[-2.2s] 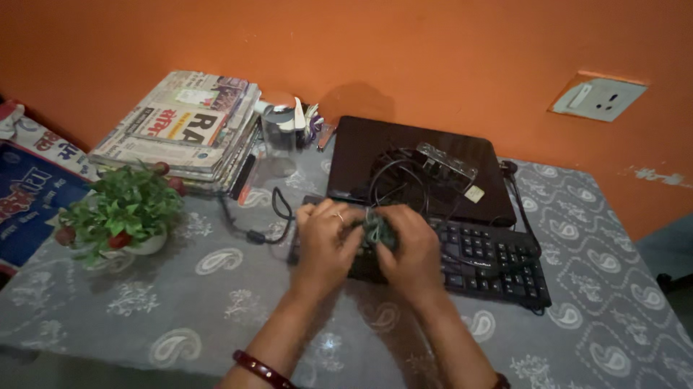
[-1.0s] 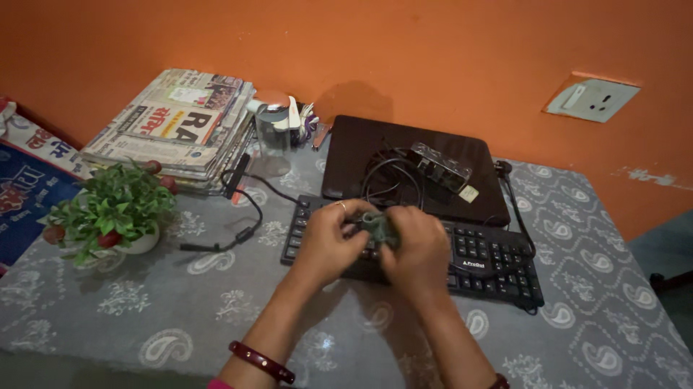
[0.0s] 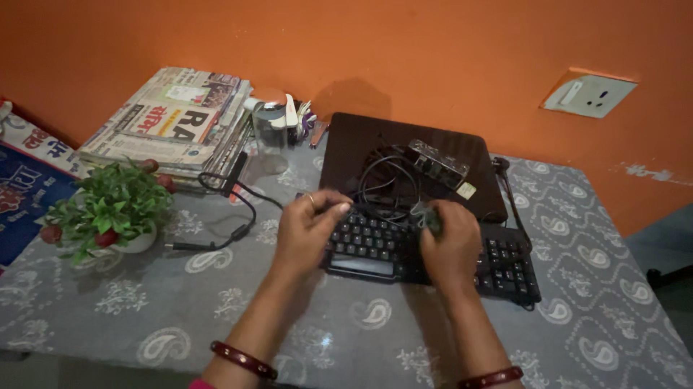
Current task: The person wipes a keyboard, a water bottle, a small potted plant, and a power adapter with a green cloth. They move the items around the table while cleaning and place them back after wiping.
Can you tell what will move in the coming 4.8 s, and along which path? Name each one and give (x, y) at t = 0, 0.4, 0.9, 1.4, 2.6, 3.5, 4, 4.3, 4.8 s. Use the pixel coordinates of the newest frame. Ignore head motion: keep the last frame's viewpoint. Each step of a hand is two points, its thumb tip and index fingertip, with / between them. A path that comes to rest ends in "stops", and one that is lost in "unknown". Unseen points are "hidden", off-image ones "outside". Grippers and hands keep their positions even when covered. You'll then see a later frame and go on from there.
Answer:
green cloth: (428, 219) (382, 220) (434, 201) (393, 224) (412, 207) (382, 218) (372, 227) (352, 231) (339, 240)
black power adapter cable: (351, 206) (363, 213) (335, 204) (364, 212) (332, 203) (333, 199) (343, 208) (336, 205) (335, 208)
left hand: (346, 211)/(351, 210) (362, 212)/(366, 209) (323, 205)/(321, 201) (382, 230)/(378, 221) (320, 211)/(326, 219) (299, 213)/(296, 173) (356, 224)/(322, 214) (337, 212)/(326, 206) (327, 204)/(314, 224)
right hand: (425, 222)/(430, 201) (384, 234)/(387, 205) (446, 216)/(448, 194) (393, 232)/(397, 208) (412, 217)/(417, 187) (383, 226)/(385, 204) (360, 225)/(367, 208) (343, 228)/(349, 212) (328, 241)/(333, 223)

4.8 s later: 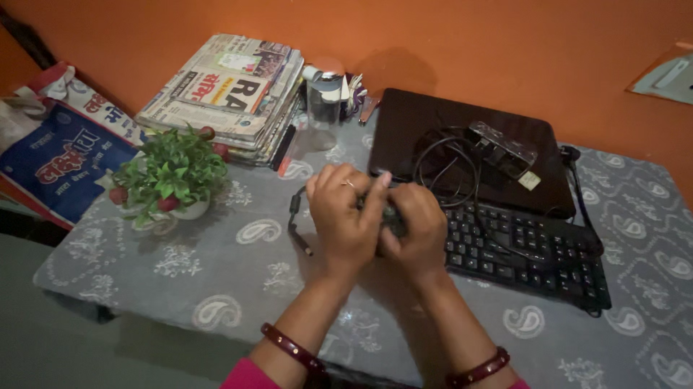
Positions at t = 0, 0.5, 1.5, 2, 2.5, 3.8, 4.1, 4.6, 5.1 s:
green cloth: (392, 215) (390, 212) (431, 198) (439, 203) (485, 216) (475, 179) (471, 180) (417, 195) (425, 191)
black power adapter cable: (394, 180) (386, 180) (389, 183) (415, 191) (364, 194) (433, 226) (381, 190) (376, 191) (385, 209)
left hand: (390, 175)/(372, 196) (379, 171)/(359, 200) (358, 174)/(362, 154) (404, 203)/(407, 189) (357, 203)/(355, 189) (422, 246)/(430, 234) (364, 226)/(368, 207) (381, 208)/(378, 187) (393, 213)/(385, 192)
right hand: (380, 215)/(387, 197) (391, 214)/(390, 190) (431, 212)/(439, 184) (439, 217)/(453, 176) (534, 207)/(517, 181) (494, 169)/(489, 160) (492, 174)/(488, 165) (424, 185)/(425, 175) (440, 178)/(439, 169)

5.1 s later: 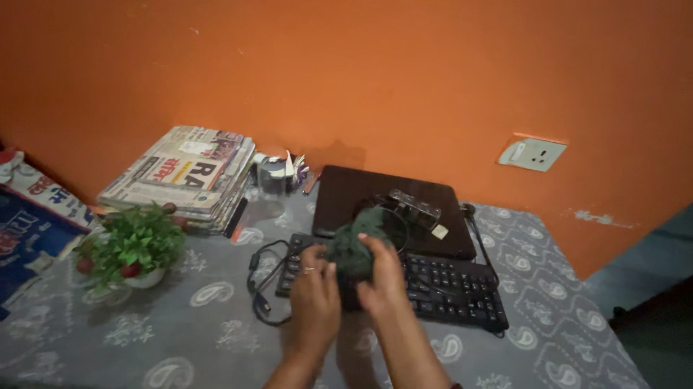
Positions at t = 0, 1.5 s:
green cloth: (355, 249) (344, 265)
right hand: (365, 237)/(364, 231) (349, 251)/(347, 251)

